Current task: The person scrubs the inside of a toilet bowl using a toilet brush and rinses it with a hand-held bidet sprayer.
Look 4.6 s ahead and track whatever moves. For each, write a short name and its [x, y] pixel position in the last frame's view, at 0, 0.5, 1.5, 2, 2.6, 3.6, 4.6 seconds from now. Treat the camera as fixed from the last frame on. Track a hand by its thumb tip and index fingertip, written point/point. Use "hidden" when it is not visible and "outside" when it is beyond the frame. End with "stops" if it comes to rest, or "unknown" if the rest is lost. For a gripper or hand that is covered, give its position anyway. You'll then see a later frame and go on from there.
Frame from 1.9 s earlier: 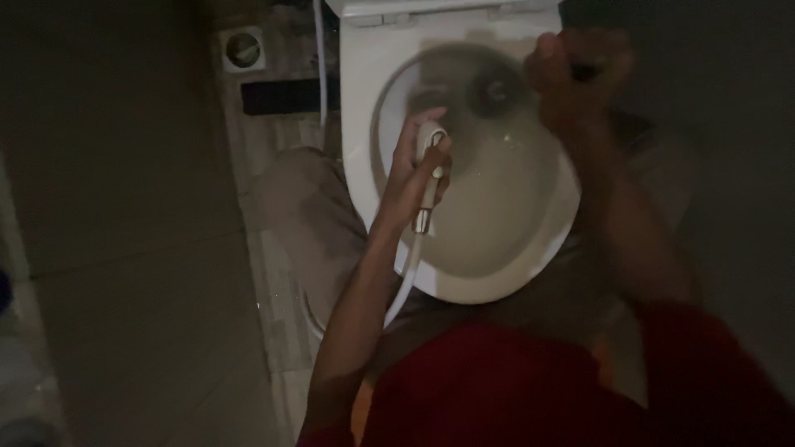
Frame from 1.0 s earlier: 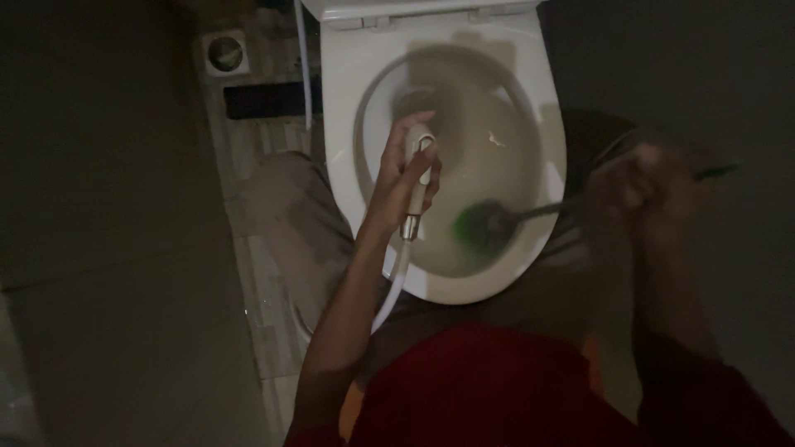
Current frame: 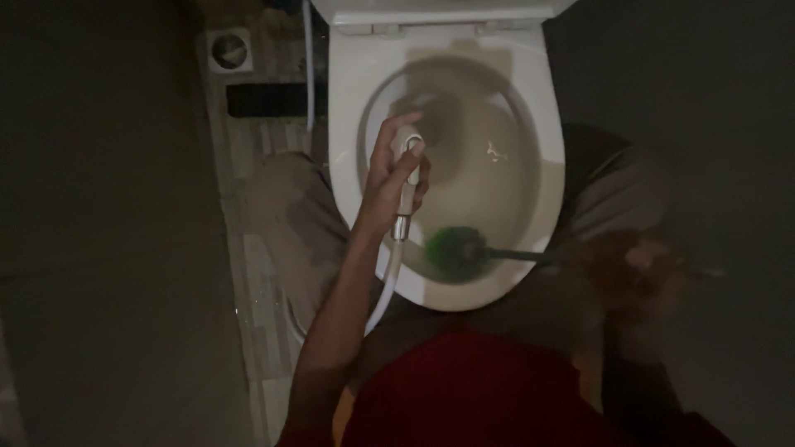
toilet brush with green bristles: [522, 256] [518, 98] [463, 103] [516, 221] [460, 156] [518, 236] [519, 183]
white bidet sprayer with hose: [407, 179] [405, 176] [406, 177] [414, 174] [407, 175] [407, 170] [427, 187]
left hand: [421, 145]/[419, 115] [418, 145]/[414, 117] [418, 141]/[417, 116] [425, 140]/[424, 115] [419, 139]/[422, 111] [418, 136]/[416, 111] [449, 171]/[420, 139]
right hand: [643, 209]/[640, 239] [648, 88]/[616, 105] [545, 87]/[535, 111] [598, 234]/[588, 259] [559, 128]/[550, 162] [611, 222]/[599, 254] [621, 209]/[593, 235]

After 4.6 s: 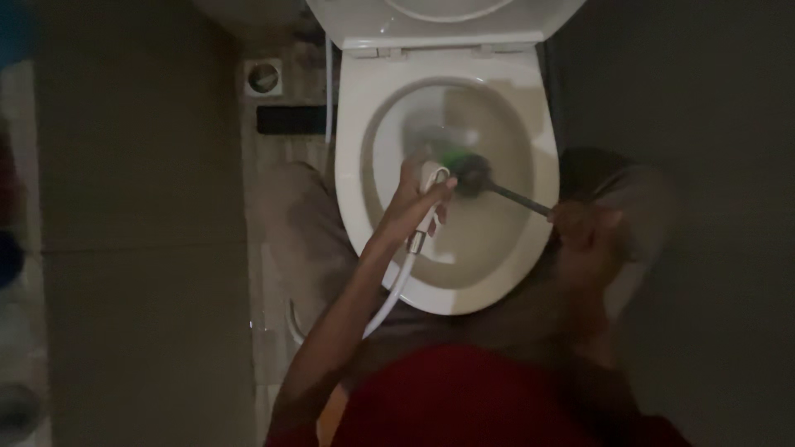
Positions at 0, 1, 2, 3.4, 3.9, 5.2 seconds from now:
toilet brush with green bristles: [517, 197] [488, 210] [486, 210] [470, 211] [445, 164] [467, 200]
white bidet sprayer with hose: [430, 199] [431, 207] [426, 199] [414, 203] [415, 206] [433, 212]
left hand: [449, 184]/[425, 154] [452, 205]/[423, 184] [448, 199]/[420, 179] [421, 193]/[405, 178] [428, 204]/[407, 180] [450, 221]/[425, 191]
right hand: [614, 227]/[588, 251] [583, 239]/[574, 268] [601, 223]/[592, 255] [579, 194]/[585, 224] [542, 157]/[543, 188] [578, 202]/[570, 235]

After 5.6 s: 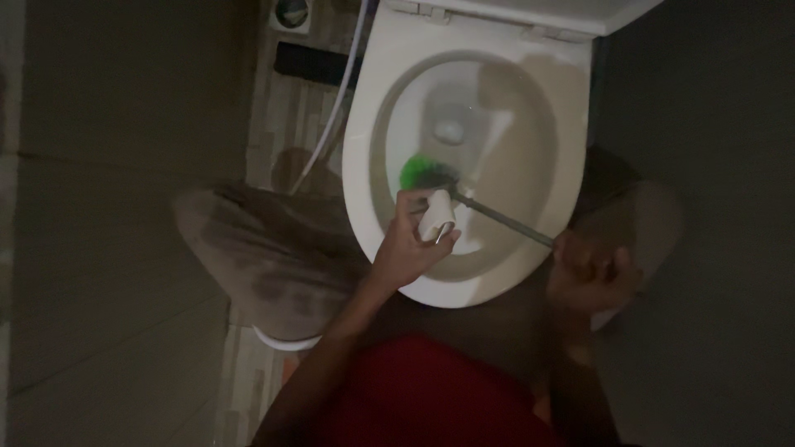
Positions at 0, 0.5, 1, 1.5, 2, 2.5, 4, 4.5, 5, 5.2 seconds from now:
toilet brush with green bristles: [494, 215] [470, 202] [458, 190] [466, 190] [462, 180] [468, 153] [461, 172] [515, 144] [511, 283] [535, 256]
left hand: [455, 233]/[431, 194] [453, 224]/[425, 196] [456, 219]/[424, 197] [456, 221]/[426, 199] [456, 223]/[427, 198] [458, 226]/[430, 201] [458, 226]/[433, 204] [456, 235]/[431, 211] stops
right hand: [622, 253]/[606, 289] [597, 233]/[580, 262] [579, 231]/[562, 262] [583, 238]/[564, 266] [578, 232]/[556, 261] [585, 198]/[569, 225] [554, 211]/[545, 244] [506, 177]/[514, 183] [498, 329]/[496, 332] [547, 293]/[543, 287]

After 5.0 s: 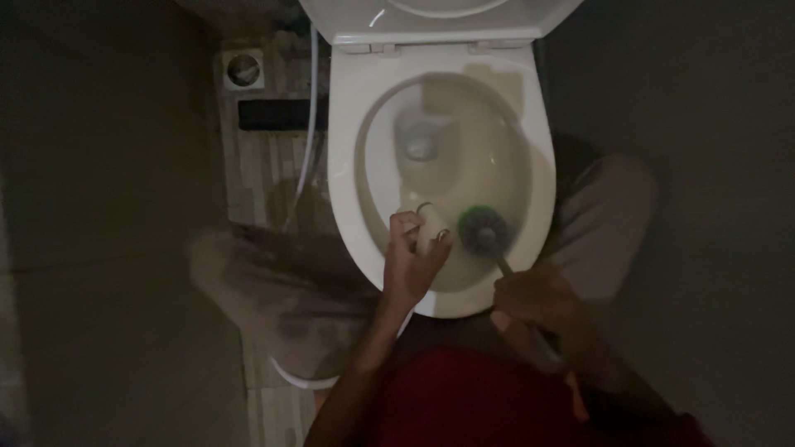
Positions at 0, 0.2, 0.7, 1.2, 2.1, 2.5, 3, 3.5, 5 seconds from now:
toilet brush with green bristles: [503, 263] [518, 235] [528, 264] [522, 258] [510, 233] [516, 218] [501, 199] [490, 195] [471, 149]
white bidet sprayer with hose: [430, 231] [425, 230] [433, 224] [428, 216] [423, 230] [409, 238] [410, 234] [413, 230] [415, 222]
left hand: [448, 238]/[424, 221] [445, 235]/[420, 221] [451, 228]/[426, 213] [450, 213]/[421, 201] [439, 228]/[418, 220] [420, 240]/[411, 223] [415, 241]/[410, 218] [427, 239]/[410, 218] [432, 222]/[413, 206]
right hand: [503, 309]/[501, 311] [537, 266]/[533, 261] [560, 312]/[557, 314] [572, 275]/[575, 286] [615, 237]/[620, 268] [633, 205]/[635, 244] [583, 160]/[588, 199] [546, 156]/[557, 190] [562, 126]/[556, 168]

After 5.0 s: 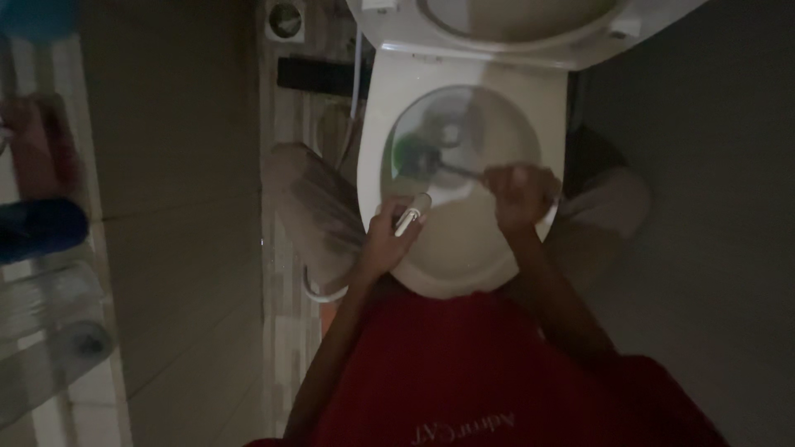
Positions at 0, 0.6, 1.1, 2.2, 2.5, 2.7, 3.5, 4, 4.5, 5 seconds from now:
toilet brush with green bristles: [460, 171] [464, 169] [476, 191] [489, 208] [514, 237] [512, 206] [518, 250] [500, 178] [492, 173] [525, 258]
right hand: [530, 168]/[522, 197] [527, 177]/[531, 202] [526, 195]/[531, 223] [547, 205]/[546, 222] [563, 232]/[554, 246] [568, 197]/[560, 216] [518, 256]/[520, 264] [461, 243]/[468, 242] [471, 246]/[471, 245] [519, 292]/[522, 304]

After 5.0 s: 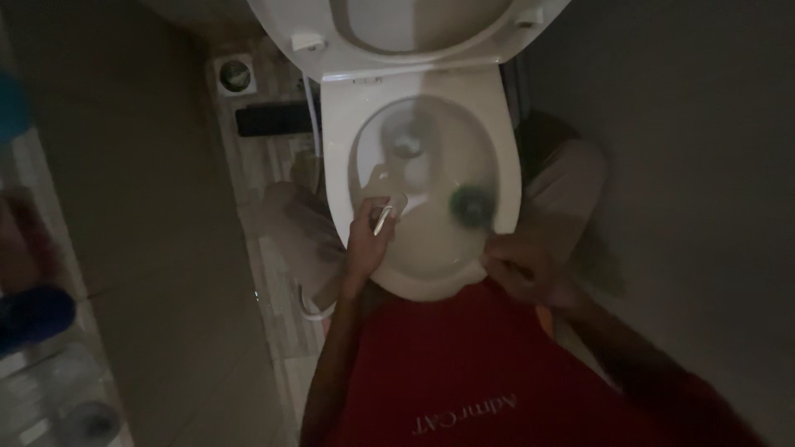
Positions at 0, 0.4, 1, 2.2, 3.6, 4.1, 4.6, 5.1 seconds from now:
toilet brush with green bristles: [488, 235] [432, 223] [461, 256] [516, 242] [420, 197] [425, 173] stops
left hand: [393, 214]/[389, 202] [387, 211]/[383, 201] [384, 214]/[384, 205] [384, 215]/[385, 205] [371, 212]/[383, 204] [372, 212]/[381, 204] [374, 210]/[379, 199] [378, 210]/[381, 203]
right hand: [490, 267]/[495, 278] [492, 209]/[498, 236] [523, 283]/[504, 282] [599, 294]/[584, 270] [458, 239]/[455, 223] [463, 214]/[459, 198] [468, 215]/[465, 198] [464, 221]/[458, 206]

